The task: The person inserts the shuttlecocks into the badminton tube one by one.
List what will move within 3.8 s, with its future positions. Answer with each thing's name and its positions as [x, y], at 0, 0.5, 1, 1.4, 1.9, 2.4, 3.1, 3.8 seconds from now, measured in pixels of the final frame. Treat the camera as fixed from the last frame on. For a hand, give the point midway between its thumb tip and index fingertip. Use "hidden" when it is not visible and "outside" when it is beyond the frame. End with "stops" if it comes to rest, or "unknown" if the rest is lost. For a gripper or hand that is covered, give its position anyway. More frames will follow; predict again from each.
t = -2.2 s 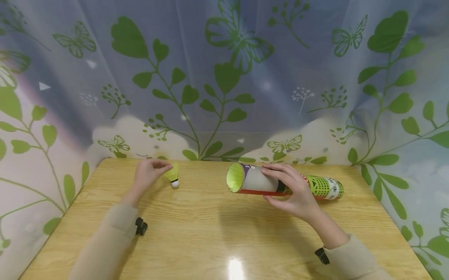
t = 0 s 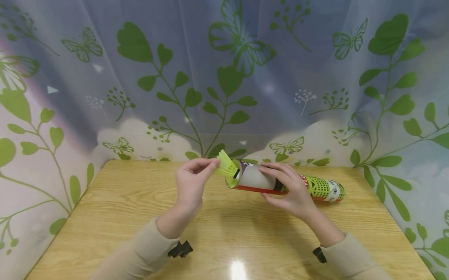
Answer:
yellow shuttlecock: [227, 166] [232, 170] [232, 172] [233, 172] [233, 173] [232, 173] hidden hidden
left hand: [218, 160] [227, 171] [230, 174] [233, 176] [235, 176] [235, 177] [218, 175] unknown

